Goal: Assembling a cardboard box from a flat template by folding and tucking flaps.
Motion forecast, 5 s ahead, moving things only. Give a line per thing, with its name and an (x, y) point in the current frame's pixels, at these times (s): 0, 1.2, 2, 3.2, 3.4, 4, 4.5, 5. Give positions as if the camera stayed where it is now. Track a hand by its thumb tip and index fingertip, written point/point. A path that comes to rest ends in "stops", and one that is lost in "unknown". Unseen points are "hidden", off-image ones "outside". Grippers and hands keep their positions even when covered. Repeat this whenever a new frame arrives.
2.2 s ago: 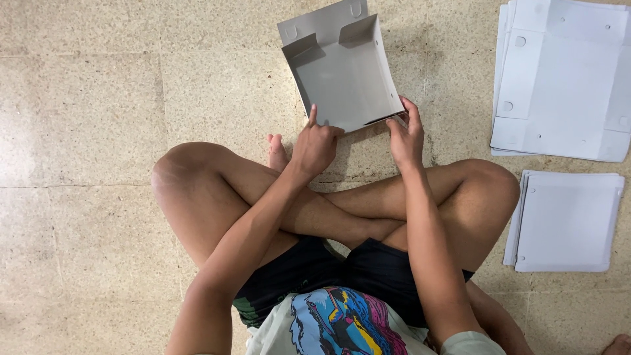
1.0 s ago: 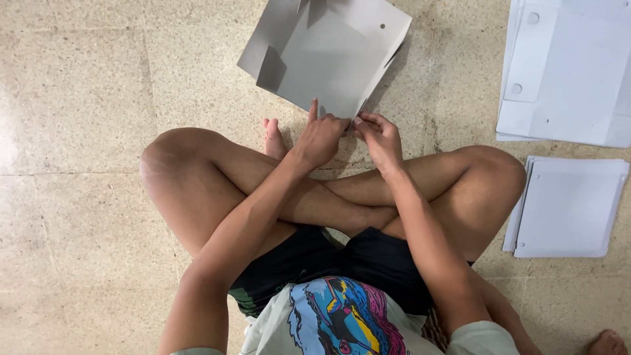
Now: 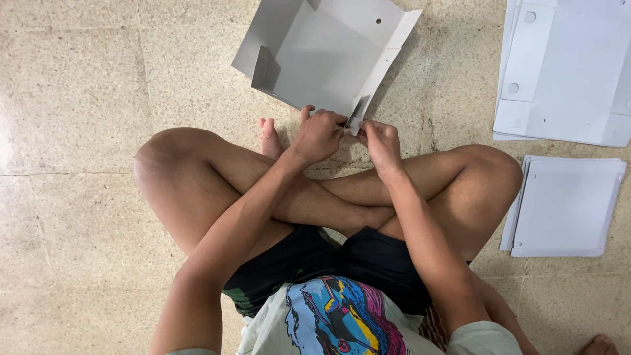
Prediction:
grey and white cardboard box: (323, 57) (322, 59) (322, 60) (320, 61) (319, 61) (318, 60) (327, 79) (328, 81)
left hand: (346, 128)/(346, 124) (338, 121)/(341, 124) (337, 122)/(340, 125) (337, 124)/(341, 119) (339, 122)/(341, 123) (337, 123)/(336, 119) (329, 154)/(334, 148) (325, 160)/(332, 154)
right hand: (359, 122)/(354, 127) (344, 125)/(344, 131) (345, 128)/(347, 135) (347, 130)/(347, 129) (342, 132)/(344, 128) (357, 131)/(341, 120) (410, 87)/(428, 70) (424, 83)/(411, 71)

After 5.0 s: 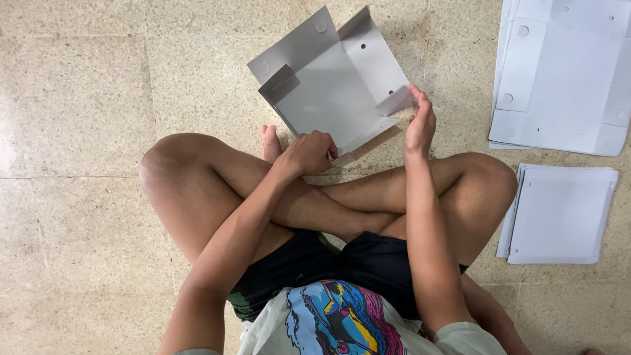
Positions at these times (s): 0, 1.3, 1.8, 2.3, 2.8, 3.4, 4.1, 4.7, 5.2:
grey and white cardboard box: (330, 89) (314, 85) (314, 83) (313, 86) (313, 86) (312, 87) (351, 65) (371, 64) (337, 66)
left hand: (327, 165)/(333, 159) (368, 115)/(376, 111) (362, 117)/(376, 106) (362, 116)/(374, 110) (364, 119)/(377, 108) (362, 123)/(371, 103) (338, 127)/(347, 127) (318, 112)/(325, 78) (349, 108)/(332, 77)
right hand: (424, 91)/(410, 80) (371, 108)/(371, 111) (377, 111)/(374, 120) (379, 111)/(375, 118) (376, 113)/(374, 119) (375, 121)/(375, 114) (395, 120)/(408, 108) (404, 114)/(450, 121) (379, 135)/(379, 110)

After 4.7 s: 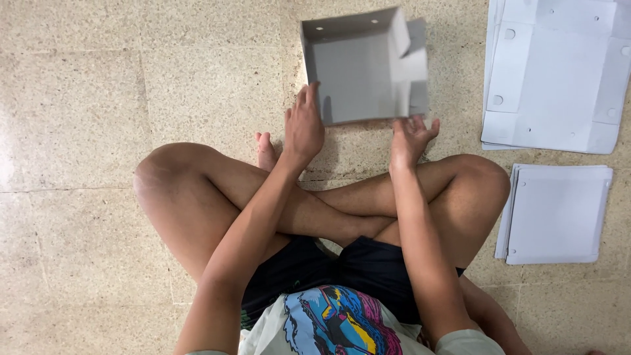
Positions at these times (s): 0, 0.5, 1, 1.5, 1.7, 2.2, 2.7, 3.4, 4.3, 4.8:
grey and white cardboard box: (360, 69) (326, 72) (308, 81) stops
left hand: (310, 117)/(315, 84) (340, 113)/(321, 83) (353, 138)/(348, 117) (354, 131)/(349, 121) (351, 132)/(348, 122) (346, 125)/(349, 122) (343, 125)/(346, 121) (346, 123)/(348, 114) stops
right hand: (396, 117)/(441, 123) (371, 139)/(370, 113) (356, 123)/(352, 112) (359, 120)/(355, 127) (363, 118)/(356, 126) (368, 120)/(358, 127) (356, 122)/(353, 124) (357, 122)/(357, 123) (356, 122)/(352, 124) (358, 127)/(349, 120)

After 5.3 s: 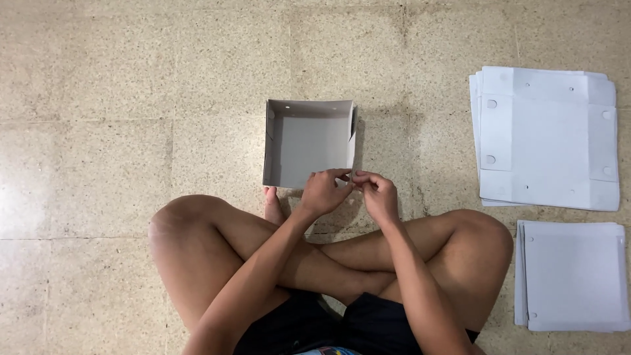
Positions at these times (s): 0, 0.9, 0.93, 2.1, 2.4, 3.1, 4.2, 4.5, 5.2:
grey and white cardboard box: (310, 145) (308, 162) (307, 163) (307, 158) (308, 159) (305, 160) (312, 162) (325, 143) (347, 131)
left hand: (352, 184)/(350, 171) (352, 182)/(358, 176) (353, 181)/(359, 175) (346, 173)/(360, 164) (350, 176)/(363, 166) (351, 178)/(359, 164) (351, 192)/(364, 177) (330, 192)/(328, 179) (313, 170)/(325, 162)
right hand: (365, 183)/(352, 179) (357, 177)/(365, 171) (358, 174)/(365, 170) (364, 170)/(363, 173) (364, 170)/(365, 173) (360, 176)/(363, 176) (364, 187)/(367, 166) (364, 186)/(365, 182) (376, 172)/(379, 149)

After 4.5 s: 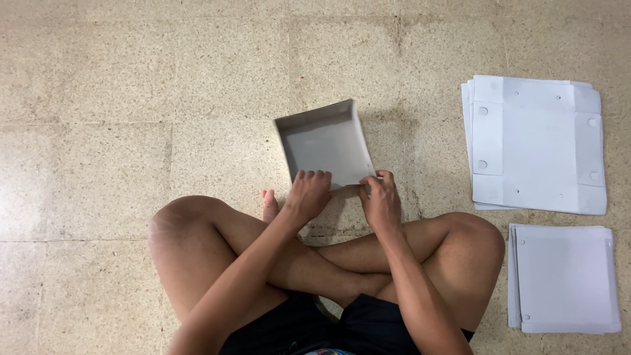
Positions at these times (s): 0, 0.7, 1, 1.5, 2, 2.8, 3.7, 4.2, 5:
grey and white cardboard box: (324, 148) (346, 136) (344, 132) (342, 133) (342, 134) (330, 147) (336, 137) (337, 120) (334, 132)
left hand: (328, 195)/(326, 182) (313, 174)/(324, 166) (316, 183)/(301, 141) (313, 176)/(306, 144) (310, 171)/(311, 152) (302, 156)/(291, 169) (304, 170)/(308, 150) (300, 147)/(291, 163) (309, 172)/(298, 144)
right hand: (361, 190)/(363, 186) (373, 176)/(377, 153) (355, 184)/(383, 152) (356, 176)/(375, 154) (358, 174)/(374, 159) (390, 180)/(387, 167) (363, 170)/(367, 152) (371, 176)/(369, 160) (352, 172)/(371, 144)

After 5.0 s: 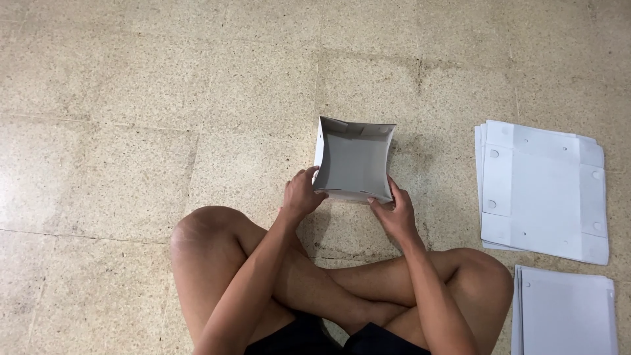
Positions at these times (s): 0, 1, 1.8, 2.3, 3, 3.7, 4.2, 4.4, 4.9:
grey and white cardboard box: (354, 161) (358, 158) (347, 157) (351, 168) (343, 158) (347, 168) (353, 161) (345, 153) (337, 162)
left hand: (326, 196)/(318, 169) (326, 188)/(314, 177) (323, 184)/(310, 167) (329, 207)/(323, 170) (319, 171)/(301, 180) (340, 208)/(311, 179) (329, 196)/(319, 166) (317, 163)/(297, 178) (320, 177)/(294, 164)
right hand: (368, 201)/(388, 176) (375, 196)/(391, 180) (382, 206)/(413, 174) (371, 202)/(381, 182) (388, 209)/(378, 213) (369, 207)/(384, 185) (372, 201)/(388, 184) (385, 207)/(375, 201) (369, 201)/(394, 168)

